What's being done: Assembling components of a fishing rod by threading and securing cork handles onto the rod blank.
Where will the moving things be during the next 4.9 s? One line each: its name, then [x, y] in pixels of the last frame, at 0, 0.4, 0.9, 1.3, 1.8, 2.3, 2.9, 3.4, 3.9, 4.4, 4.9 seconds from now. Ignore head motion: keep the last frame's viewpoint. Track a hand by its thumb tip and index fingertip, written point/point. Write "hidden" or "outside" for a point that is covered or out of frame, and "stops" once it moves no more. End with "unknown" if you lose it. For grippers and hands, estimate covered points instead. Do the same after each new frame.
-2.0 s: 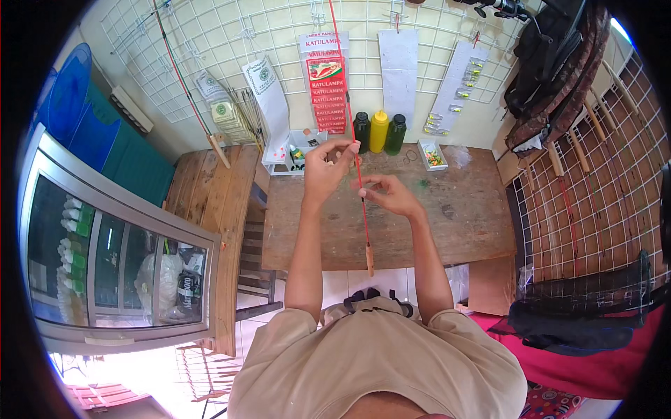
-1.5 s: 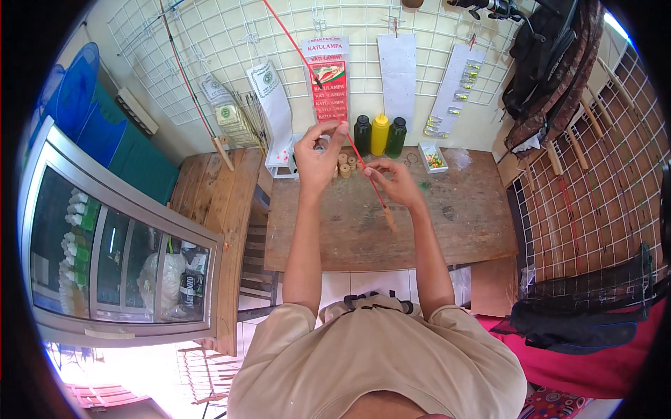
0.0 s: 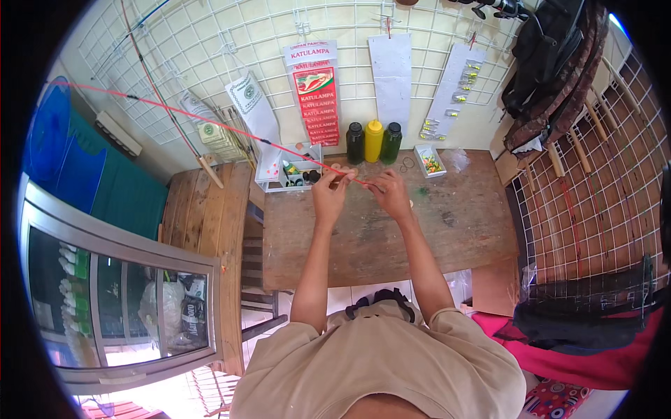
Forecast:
red fishing rod with wooden handle: [264, 140] [270, 115] [283, 113] [289, 139] [341, 178] [341, 186] [315, 206] [324, 204] stops
small wooden spool: [410, 204] [409, 206] [409, 207] [441, 189] [420, 191] [417, 197] [432, 190] [452, 180] [432, 187] [425, 187] [416, 174]
left hand: [353, 173]/[350, 169] [344, 163]/[345, 163] [340, 159]/[340, 160] [340, 169]/[340, 170] [363, 191]/[362, 192] [369, 197]/[369, 198] [341, 208]/[341, 210] [338, 211]/[331, 217] [409, 195]/[400, 182] [419, 194]/[418, 179] [411, 182]/[409, 169]
right hand: [368, 188]/[368, 184] [389, 188]/[394, 173] [407, 211]/[406, 201] [434, 183]/[432, 179] [416, 192]/[412, 186] [416, 199]/[414, 190] [428, 192]/[430, 183] [450, 181]/[453, 174] [430, 190]/[431, 178] [422, 193]/[426, 173] [417, 185]/[426, 158]

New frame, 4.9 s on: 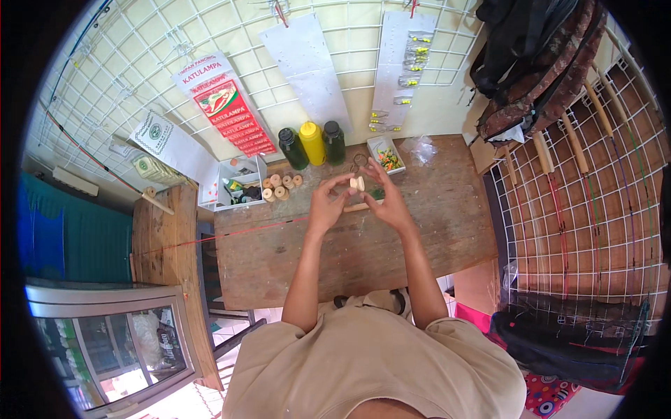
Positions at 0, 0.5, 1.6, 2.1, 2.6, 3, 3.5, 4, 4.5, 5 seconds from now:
small wooden spool: [358, 183] [347, 169] [335, 162] [333, 162] [322, 161] [350, 186] [339, 172] [351, 186] [337, 175] [352, 188]
left hand: [354, 191]/[351, 175] [343, 175]/[339, 163] [334, 170]/[329, 159] [332, 169]/[326, 156] [323, 165]/[315, 157] [345, 191]/[348, 175] [338, 179]/[332, 166] [346, 191]/[343, 177] [337, 181]/[331, 171] [348, 192]/[347, 178]
right hand: [362, 194]/[369, 161] [347, 185]/[352, 160] [343, 180]/[342, 165] [351, 175]/[346, 175] [352, 182]/[354, 186] [359, 173]/[362, 172] [348, 187]/[351, 185] [357, 178]/[356, 175] [349, 188]/[350, 184] [357, 180]/[358, 177]

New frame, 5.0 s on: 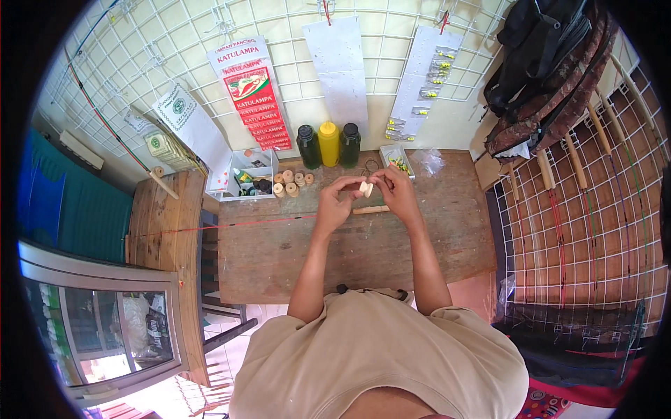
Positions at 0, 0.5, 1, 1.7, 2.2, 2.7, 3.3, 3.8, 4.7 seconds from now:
small wooden spool: [366, 189] [354, 181] [364, 185] [368, 193] [360, 187] [365, 192] [367, 190] [367, 194] [369, 195]
left hand: [362, 191]/[362, 179] [354, 186]/[349, 174] [362, 189]/[359, 177] [364, 196]/[364, 184] [358, 193]/[356, 180] [362, 194]/[363, 185] [363, 197]/[361, 183] [364, 200]/[366, 188] [366, 199]/[368, 186]
right hand: [372, 181]/[373, 178] [367, 189]/[367, 185] [373, 187]/[373, 183] [374, 189]/[375, 185] [369, 194]/[370, 191] [373, 191]/[373, 187] [373, 194]/[374, 193] stops

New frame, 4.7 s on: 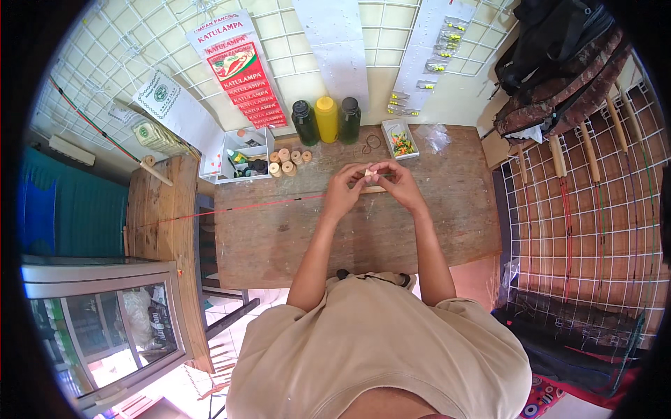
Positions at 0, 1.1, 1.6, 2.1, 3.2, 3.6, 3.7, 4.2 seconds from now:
small wooden spool: [370, 174] [382, 170] [392, 170] [390, 180] [377, 184] [371, 188] stops
left hand: [367, 178]/[369, 165] [370, 178]/[371, 172] [373, 186]/[371, 170] [365, 195]/[365, 186] [364, 196]/[362, 181] [364, 195]/[361, 181] [364, 195]/[361, 181] [366, 199]/[364, 186]
right hand: [374, 176]/[373, 169] [384, 172]/[380, 159] [387, 172]/[389, 163] [389, 187]/[385, 172] [382, 193]/[372, 179] [377, 195]/[367, 179] stops

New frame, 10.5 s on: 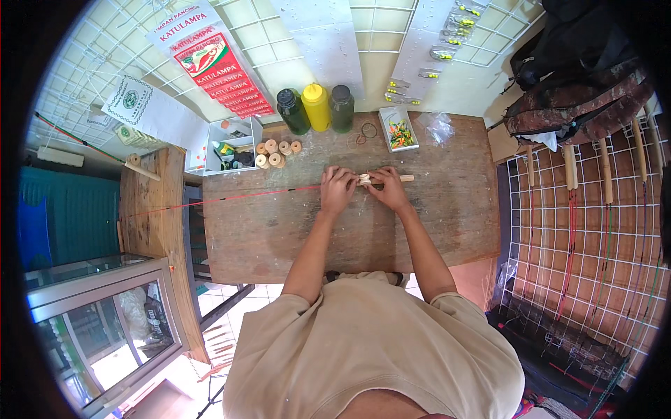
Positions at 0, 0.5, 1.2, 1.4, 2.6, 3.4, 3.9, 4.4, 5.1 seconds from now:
red fishing rod with wooden handle: [261, 193] [261, 193] [259, 194] [260, 196] [260, 182] stops
left hand: [355, 182]/[356, 177] [355, 197]/[353, 190] [359, 189]/[360, 170] [358, 190]/[361, 173] [358, 187]/[361, 175] stops
right hand: [367, 188]/[368, 173] [368, 187]/[368, 172] [367, 185]/[368, 171] [368, 186]/[369, 171] [374, 185]/[367, 174] [372, 188]/[373, 180] [371, 193]/[374, 189] [377, 180]/[377, 176] [372, 173]/[371, 171]

